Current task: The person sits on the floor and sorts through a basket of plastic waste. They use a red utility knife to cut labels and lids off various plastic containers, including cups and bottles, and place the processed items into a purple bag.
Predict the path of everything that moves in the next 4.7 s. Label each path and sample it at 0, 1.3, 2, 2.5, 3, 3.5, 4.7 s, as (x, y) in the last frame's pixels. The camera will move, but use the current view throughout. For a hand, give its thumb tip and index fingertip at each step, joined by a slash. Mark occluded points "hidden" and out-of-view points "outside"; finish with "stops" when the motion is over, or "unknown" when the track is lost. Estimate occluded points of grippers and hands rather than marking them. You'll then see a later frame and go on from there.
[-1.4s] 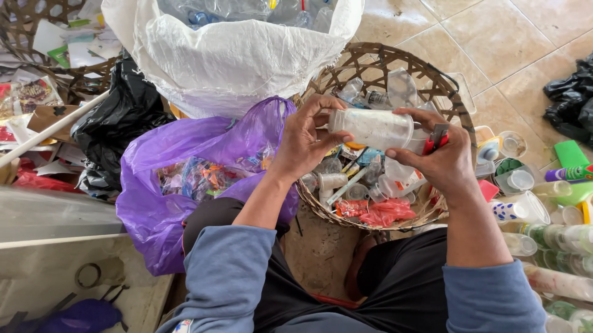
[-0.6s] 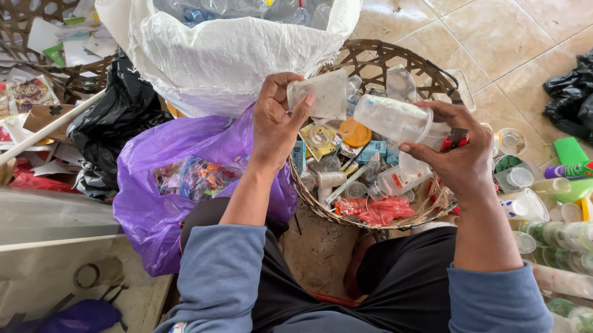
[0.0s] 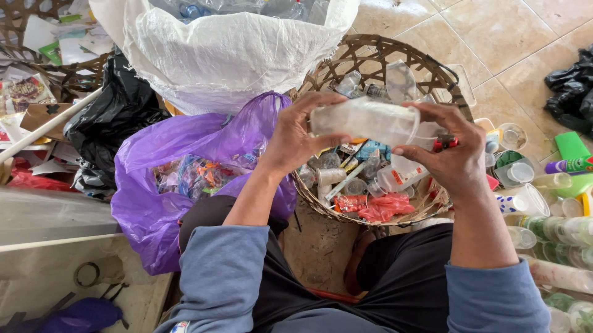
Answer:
red utility knife: (445, 143) (393, 145) (407, 141) (411, 140) (379, 160) (379, 166) (370, 176)
stack of clear plastic cups: (372, 122) (363, 151) (368, 145) (398, 136) (373, 128) (366, 136) (354, 137)
clear plastic cup: (332, 120) hidden hidden (343, 128) (341, 127) (344, 136) (333, 137)
left hand: (348, 141)/(342, 101) (372, 174)/(375, 125) (376, 159)/(368, 134) (354, 140)/(339, 119) (357, 137)/(344, 112) (358, 147)/(347, 123) (348, 149)/(347, 122)
right hand: (395, 151)/(418, 107) (380, 133)/(377, 126) (383, 137)/(378, 129) (378, 145)/(382, 130) (369, 152)/(354, 144) (375, 154)/(364, 154) (349, 173)/(357, 155)

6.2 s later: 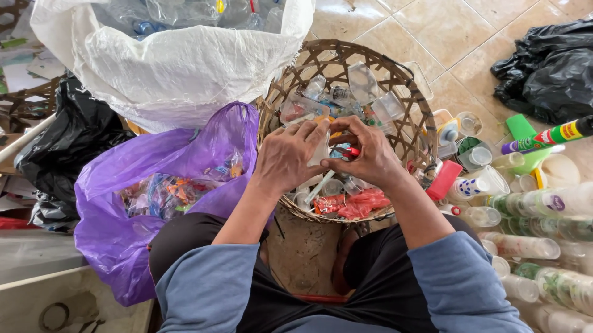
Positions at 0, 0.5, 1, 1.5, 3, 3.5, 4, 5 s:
red utility knife: (350, 152) (350, 152) (345, 155) (346, 154) (391, 137) (402, 142) (401, 140) (391, 141)
stack of clear plastic cups: (318, 148) (318, 154) (317, 162) (318, 155) (300, 98) (344, 127) (346, 137) (337, 139)
left hand: (337, 157)/(330, 122) (334, 171)/(321, 133) (317, 158)/(321, 140) (316, 158)/(312, 141) (299, 111)/(293, 107) (326, 133)/(332, 125) (336, 158)/(326, 112) (329, 148)/(318, 114)
right hand: (324, 163)/(331, 127) (326, 166)/(332, 136) (322, 172)/(330, 145) (324, 165)/(330, 141) (357, 160)/(365, 125) (355, 152)/(372, 118) (363, 149)/(374, 118) (363, 141)/(368, 130)

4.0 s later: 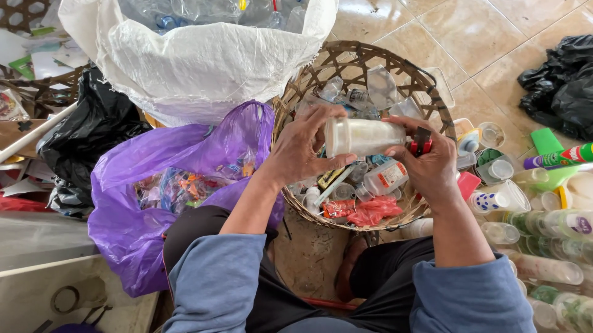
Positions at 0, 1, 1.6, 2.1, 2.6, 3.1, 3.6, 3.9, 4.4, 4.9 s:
red utility knife: (421, 143) (410, 144) (398, 147) (379, 154) (339, 176) (409, 143) (407, 141) (407, 144) (394, 145) (406, 141)
stack of clear plastic cups: (364, 137) (354, 139) (352, 143) (343, 143) (295, 99) (305, 102) (319, 119) (314, 118) (340, 133) (348, 132)
clear plastic cup: hidden hidden hidden hidden (313, 162) (372, 127) (377, 138) (370, 144) hidden hidden
left hand: (353, 158)/(345, 111) (347, 147)/(337, 113) (351, 143)/(340, 118) (330, 133)/(329, 126) (254, 104)/(297, 110) (298, 92)/(278, 79) (315, 115)/(297, 72) (299, 102)/(289, 60) (327, 118)/(318, 78) (355, 149)/(333, 94)
right hand: (381, 151)/(394, 120) (381, 142)/(386, 132) (363, 150)/(378, 139) (348, 159)/(351, 133) (304, 186)/(313, 154) (385, 132)/(390, 118) (387, 138)/(390, 117) (381, 150)/(384, 127) (370, 139)/(371, 124) (384, 132)/(379, 112)

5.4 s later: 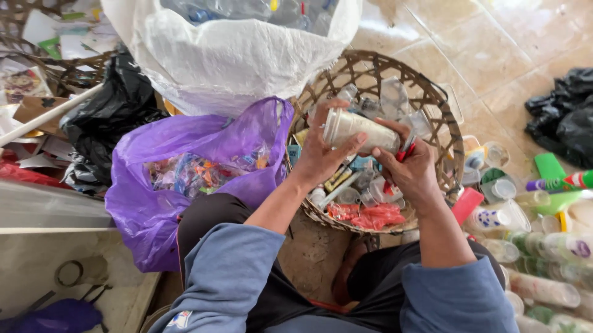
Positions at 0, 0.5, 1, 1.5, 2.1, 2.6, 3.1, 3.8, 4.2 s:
red utility knife: (403, 154) (405, 151) (393, 148) (386, 148) (389, 144) (392, 151) (380, 153) hidden hidden
stack of clear plastic cups: (361, 132) (358, 138) (351, 143) (343, 137) (345, 137) (344, 135) (349, 128) hidden hidden
left hand: (362, 137)/(348, 100) (351, 130)/(341, 113) (358, 135)/(345, 131) (331, 121)/(329, 121) (342, 128)/(334, 129) (348, 130)/(338, 120) (354, 127)/(316, 71) (342, 117)/(318, 72) (340, 105)/(315, 67)
right hand: (375, 150)/(382, 123) (371, 151)/(378, 128) (358, 149)/(364, 128) (351, 153)/(359, 120) (349, 149)/(360, 121) (361, 166)/(365, 125) (365, 141)/(373, 145) (332, 169)/(333, 163) (321, 172)/(324, 172)

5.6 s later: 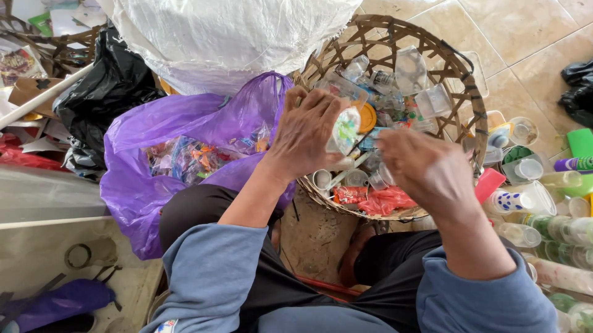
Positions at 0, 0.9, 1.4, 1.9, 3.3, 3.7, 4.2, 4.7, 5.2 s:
red utility knife: (382, 141) (378, 135) (435, 126) (430, 128) (421, 130) (408, 150) (418, 142) (414, 128) (390, 134)
plastic cup with green printed lid: (342, 130) (337, 131) (345, 144) (346, 157) (343, 162) (336, 147) (343, 148) (335, 136) (358, 139)
left hand: (337, 151)/(350, 106) (339, 124)/(344, 110) (349, 149)/(354, 130) (339, 153)/(352, 139) (323, 163)/(348, 143) (350, 160)/(343, 133) (334, 160)/(349, 132) (344, 151)/(350, 122) (379, 169)/(364, 116)
right hand: (381, 145)/(383, 142) (381, 141)/(382, 130) (381, 144)/(370, 129) (384, 137)/(372, 126) (383, 139)/(369, 129) (370, 146)/(380, 141) (378, 140)/(370, 140) (403, 129)/(407, 123) (366, 129)/(377, 127)

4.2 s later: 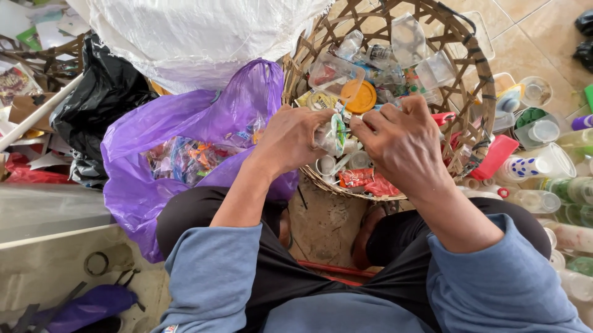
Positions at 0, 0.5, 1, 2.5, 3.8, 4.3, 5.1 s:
red utility knife: (408, 120) (402, 106) (377, 115) (387, 108) (365, 128) (381, 123) (360, 126)
plastic cup with green printed lid: (333, 134) (320, 122) (344, 123) (351, 125) (333, 138) (338, 135) (320, 120)
left hand: (324, 148)/(337, 117) (331, 137)/(334, 106) (368, 152)/(348, 99) (368, 138)/(351, 111) (316, 100)/(327, 116) (354, 159)/(344, 119) (332, 127)/(324, 94)
right hand: (367, 122)/(358, 123) (391, 109)/(395, 101) (353, 112)/(364, 109) (364, 100)/(370, 102) (348, 146)/(340, 135) (351, 137)/(351, 127) (369, 127)/(362, 121)

